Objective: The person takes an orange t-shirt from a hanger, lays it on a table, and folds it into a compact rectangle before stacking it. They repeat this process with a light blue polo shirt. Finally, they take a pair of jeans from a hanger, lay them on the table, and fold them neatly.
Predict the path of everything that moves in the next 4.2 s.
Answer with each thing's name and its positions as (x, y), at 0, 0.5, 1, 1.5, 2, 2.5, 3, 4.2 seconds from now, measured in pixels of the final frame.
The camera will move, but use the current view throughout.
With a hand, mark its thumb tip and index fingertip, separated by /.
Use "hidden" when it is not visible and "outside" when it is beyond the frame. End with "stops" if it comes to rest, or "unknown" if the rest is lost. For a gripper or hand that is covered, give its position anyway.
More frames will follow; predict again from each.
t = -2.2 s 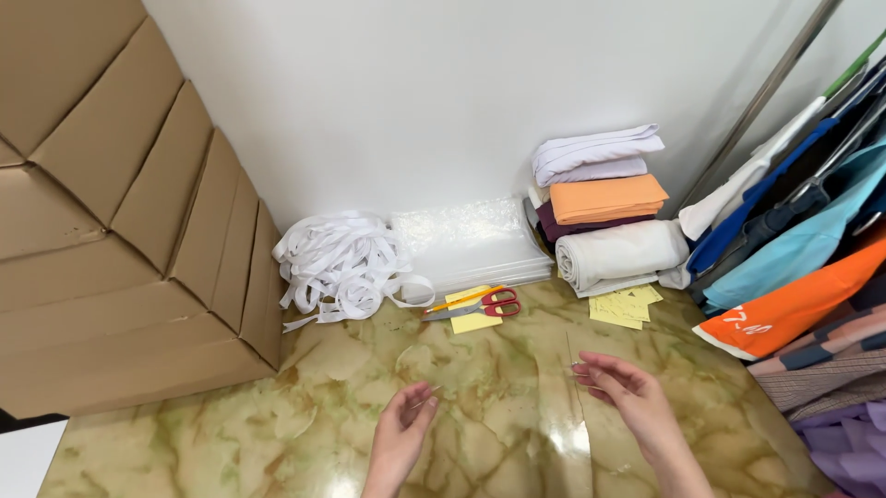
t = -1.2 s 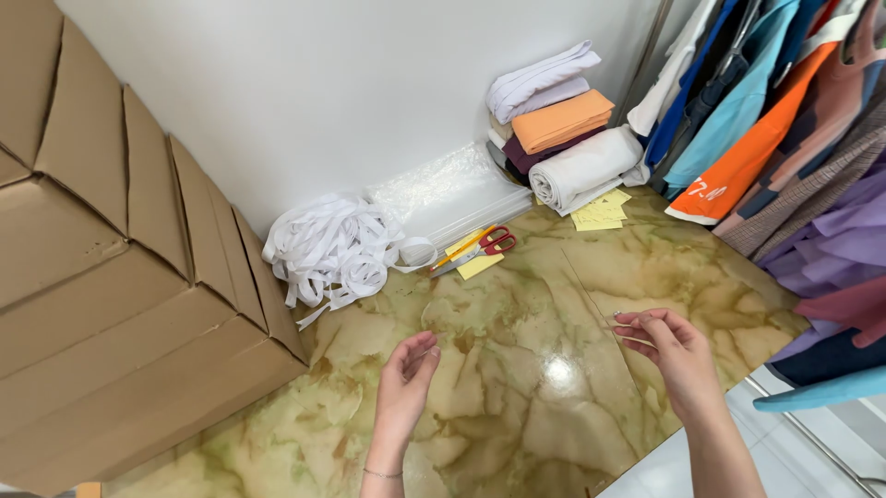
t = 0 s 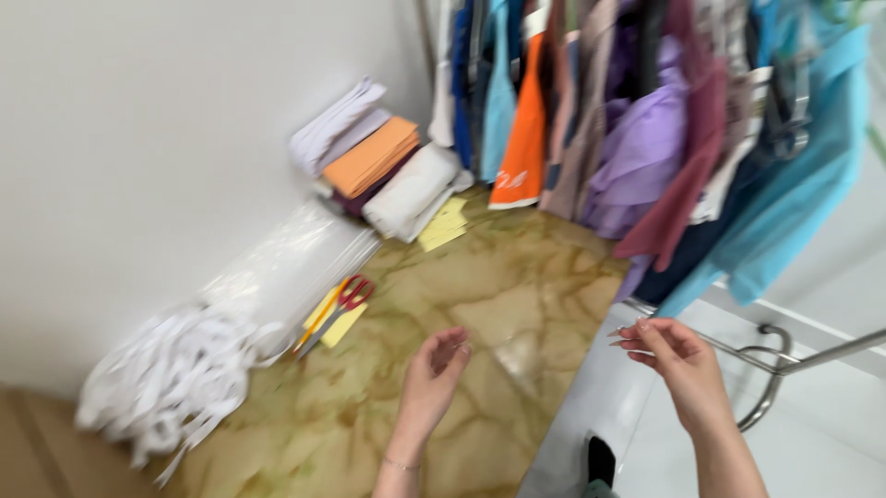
light blue polo shirt: (786, 201) (786, 201) (780, 175) (806, 261) (720, 345) (663, 277) (663, 297) (771, 417)
green plastic hanger: hidden (882, 23) (869, 32) (878, 137) outside (829, 73) (839, 77) (839, 77)
left hand: (467, 348)/(464, 334) (802, 197)/(800, 183) (852, 101)/(825, 91) outside/(885, 267) (784, 288)/(736, 317) (728, 212)/(717, 222) (703, 264)/(702, 264) outside
right hand: (642, 326)/(634, 330) outside (858, 9)/(855, 0) (855, 112)/(847, 109) (846, 120)/(838, 131) outside/(856, 11) outside outside

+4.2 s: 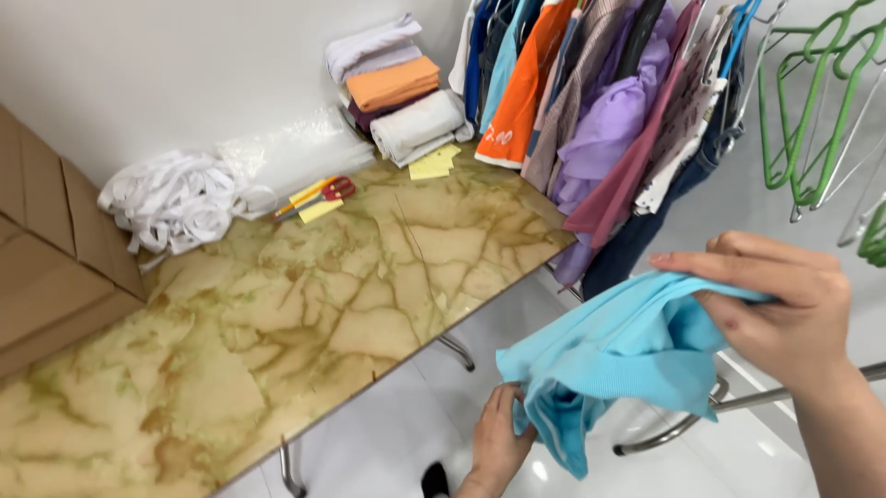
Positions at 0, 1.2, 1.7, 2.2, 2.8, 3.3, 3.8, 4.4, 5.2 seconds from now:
light blue polo shirt: (616, 360) (490, 395) (381, 420) (352, 440) (321, 456) (363, 455) (279, 306) (330, 257) (322, 245)
left hand: (533, 425)/(523, 404) outside outside outside outside outside outside (216, 247)/(205, 262) (281, 203)/(288, 216)
right hand: (700, 268)/(664, 256) (580, 249)/(571, 239) (478, 260)/(468, 249) (447, 265)/(440, 253) (447, 288)/(434, 276) (526, 298)/(519, 293) unknown

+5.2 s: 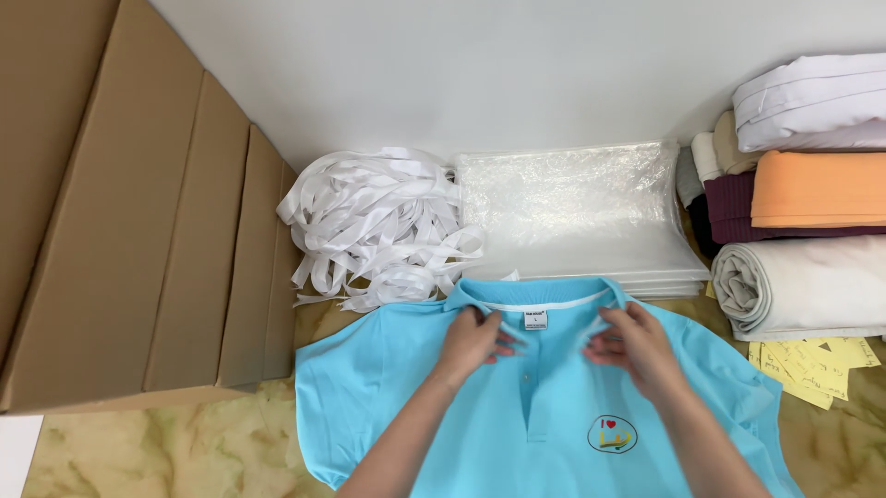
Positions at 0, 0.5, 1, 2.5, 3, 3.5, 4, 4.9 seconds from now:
light blue polo shirt: (537, 422) (539, 450) (540, 487) outside outside outside outside outside
left hand: (506, 315)/(502, 322) (420, 451)/(426, 438) outside (335, 488)/(337, 485) (276, 451)/(327, 443) (315, 438)/(298, 427) (452, 477)/(456, 457) (504, 456)/(495, 406)
right hand: (599, 312)/(605, 317) (648, 435)/(653, 418) outside outside (595, 486)/(590, 480) (604, 480)/(601, 479) (601, 474)/(599, 475) (768, 433)/(824, 443)

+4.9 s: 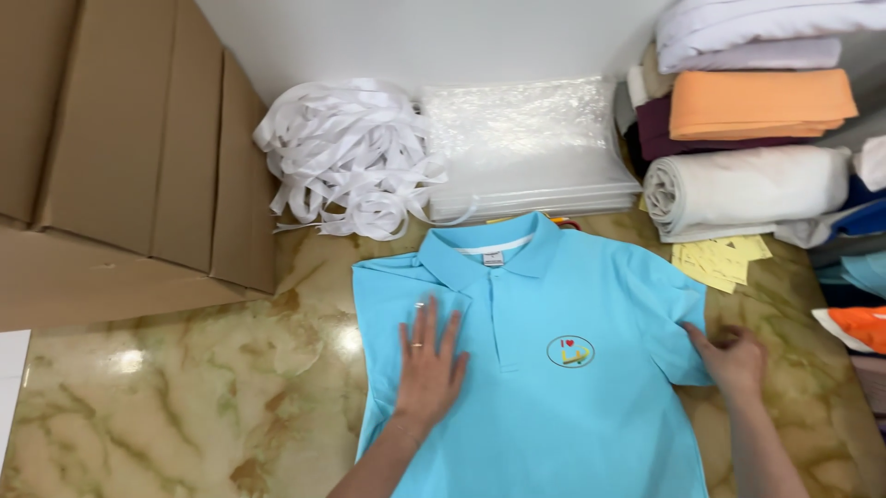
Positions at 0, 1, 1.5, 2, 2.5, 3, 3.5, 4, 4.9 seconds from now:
light blue polo shirt: (533, 387) (527, 383) (511, 388) (515, 387) (512, 366) (521, 388) (521, 422) (524, 448) (525, 454)
left hand: (467, 350)/(458, 308) (577, 332)/(575, 328) (570, 304)/(564, 315) (522, 313)/(515, 312) (376, 270)/(373, 285) (351, 352)/(355, 338) (397, 359)/(372, 321) (364, 429)/(374, 420) (405, 427)/(397, 392)
right hand: (683, 324)/(727, 331) (715, 325)/(737, 333) (605, 390)/(609, 371) (658, 325)/(666, 306) (619, 243)/(628, 234) (688, 294)/(682, 280) (632, 329)/(628, 283) (677, 401)/(652, 373) (632, 404)/(615, 365)

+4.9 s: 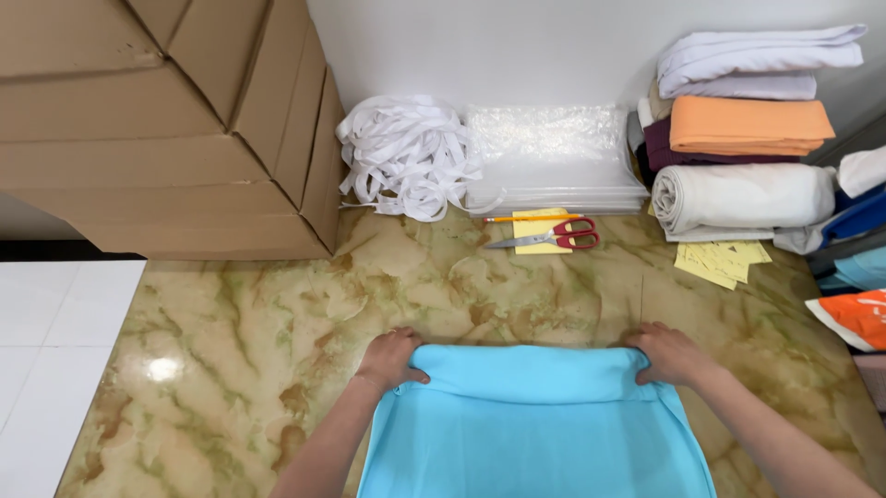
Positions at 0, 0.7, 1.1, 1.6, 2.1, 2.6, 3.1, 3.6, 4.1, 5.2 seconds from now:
light blue polo shirt: (532, 418) (526, 418) (524, 418) (526, 440) (530, 455) (530, 446) (530, 462) (511, 398) (508, 417) (527, 419)
left hand: (425, 382)/(421, 354) (383, 405)/(398, 388) (410, 404)/(395, 364) (376, 410)/(387, 403) (411, 435)/(400, 386) (373, 400)/(387, 390) (388, 437)/(373, 404) (355, 398)/(372, 382) (353, 474)/(362, 450) (394, 454)/(382, 420)
right hand: (635, 387)/(621, 352) (667, 411)/(636, 384) (633, 400)/(619, 354) (656, 395)/(633, 378) (619, 430)/(603, 371) (651, 392)/(628, 368) (647, 441)/(638, 395) (647, 381)/(621, 355) (644, 438)/(621, 391) (598, 398)/(608, 371)

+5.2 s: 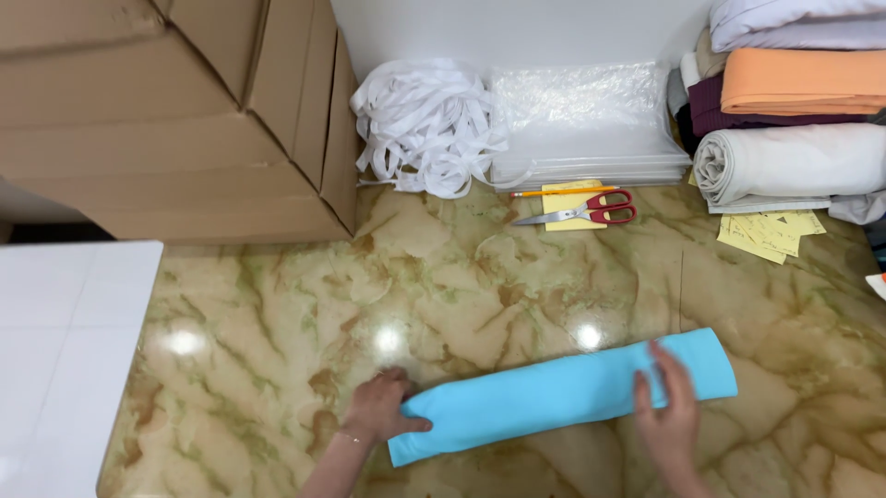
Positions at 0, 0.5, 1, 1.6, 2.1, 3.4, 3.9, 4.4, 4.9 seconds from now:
light blue polo shirt: (561, 394) (546, 402) (551, 393) (568, 383) (546, 385) (809, 75) (855, 50) (834, 59) (834, 59)
left hand: (429, 431)/(414, 397) (434, 416)/(411, 437) (617, 351)/(621, 374) (534, 398)/(515, 360) (479, 406)/(466, 407) (813, 42)/(752, 73) (830, 27)/outside (792, 39)/(791, 2) (772, 51)/(730, 31)
right hand: (641, 376)/(652, 349) (551, 395)/(542, 383) (537, 401)/(512, 401) (581, 376)/(591, 339) (601, 363)/(629, 351) outside outside (824, 33)/(832, 0) outside

